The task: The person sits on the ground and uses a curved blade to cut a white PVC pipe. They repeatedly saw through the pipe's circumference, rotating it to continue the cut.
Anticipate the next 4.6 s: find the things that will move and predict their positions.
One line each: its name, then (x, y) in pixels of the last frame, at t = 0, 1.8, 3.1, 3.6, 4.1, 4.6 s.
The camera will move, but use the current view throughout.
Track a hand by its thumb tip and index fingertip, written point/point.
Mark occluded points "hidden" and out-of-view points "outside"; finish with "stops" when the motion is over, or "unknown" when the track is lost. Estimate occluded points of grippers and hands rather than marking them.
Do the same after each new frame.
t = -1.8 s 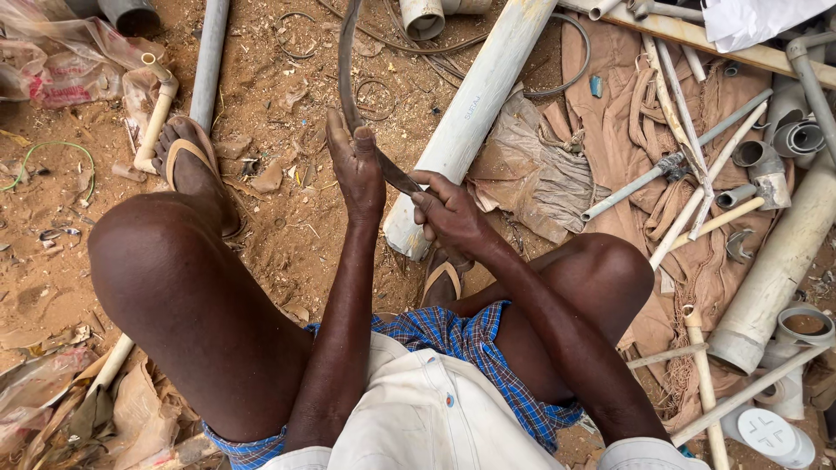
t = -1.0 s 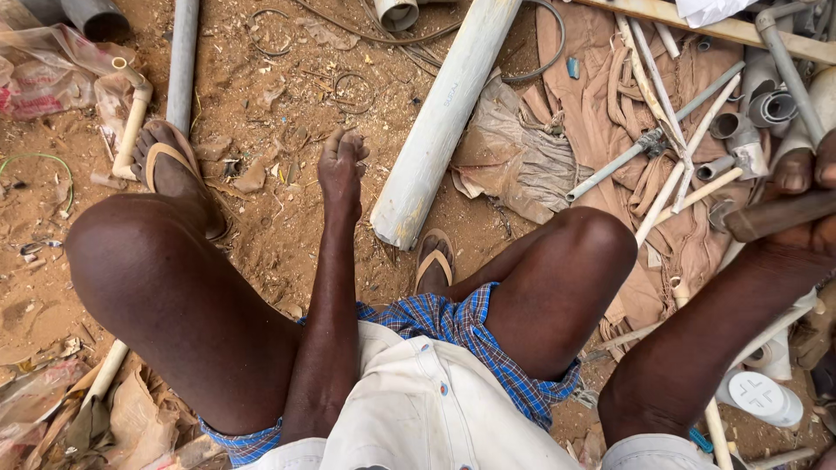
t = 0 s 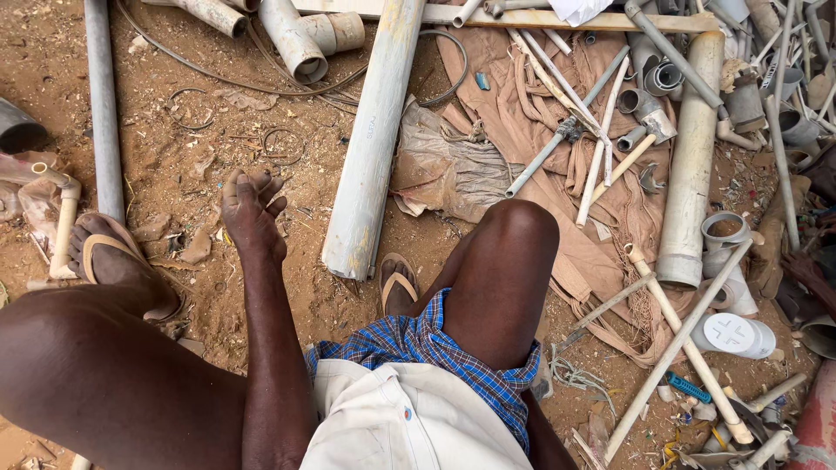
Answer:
curved sickle blade with handle: hidden (298, 233) (337, 246) (355, 223) (364, 203) (364, 204)
left hand: (242, 179)/(239, 169) (277, 183)/(260, 172) (321, 235)/(309, 222) (332, 219)/(319, 218) (339, 199)/(328, 200) (339, 194)/(334, 196)
right hand: (512, 396)/(518, 398) (335, 275)/(334, 265) (360, 273)/(354, 273) (380, 239)/(381, 238) (388, 216)/(388, 212) (387, 220)/(390, 219)

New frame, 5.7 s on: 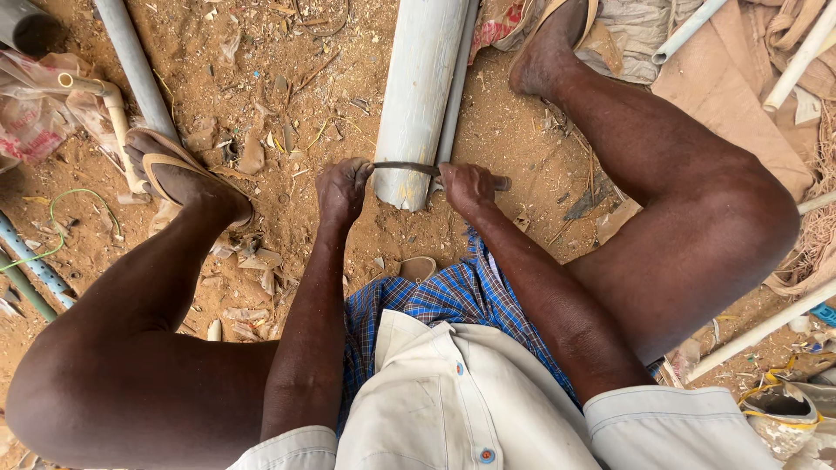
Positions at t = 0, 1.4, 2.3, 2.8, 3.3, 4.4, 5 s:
curved sickle blade with handle: (409, 166) (411, 159) (414, 128) (400, 164) (417, 118) (416, 136) (410, 151)
left hand: (373, 165)/(369, 176) (379, 159)/(376, 169) (375, 120)/(372, 128) (361, 161)/(361, 175) (388, 111)/(381, 110) (381, 138)/(378, 149) (373, 149)/(374, 157)
right hand: (447, 178)/(449, 182) (448, 170)/(452, 176) (440, 139)/(445, 140) (430, 168)/(436, 173) (442, 130)/(445, 126) (437, 144)/(439, 136) (435, 154)/(436, 149)

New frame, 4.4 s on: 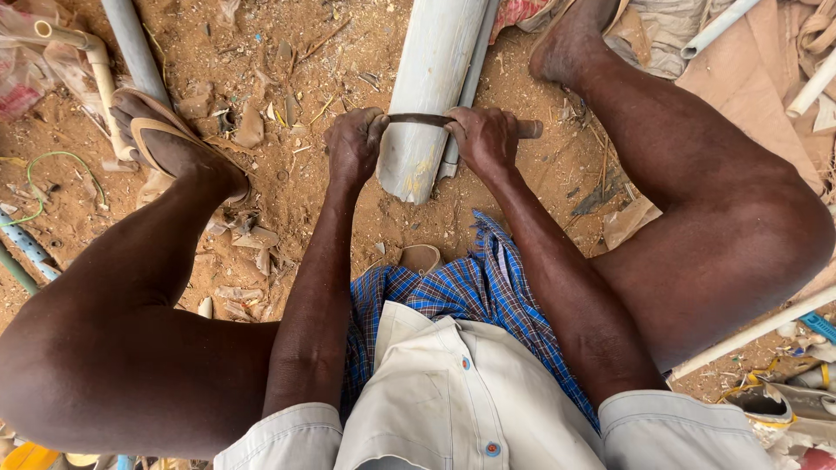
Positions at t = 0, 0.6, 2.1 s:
curved sickle blade with handle: (426, 119) (419, 135) (421, 141)
right hand: (448, 130)/(451, 120) (445, 140)/(446, 134) (444, 146)/(443, 141)

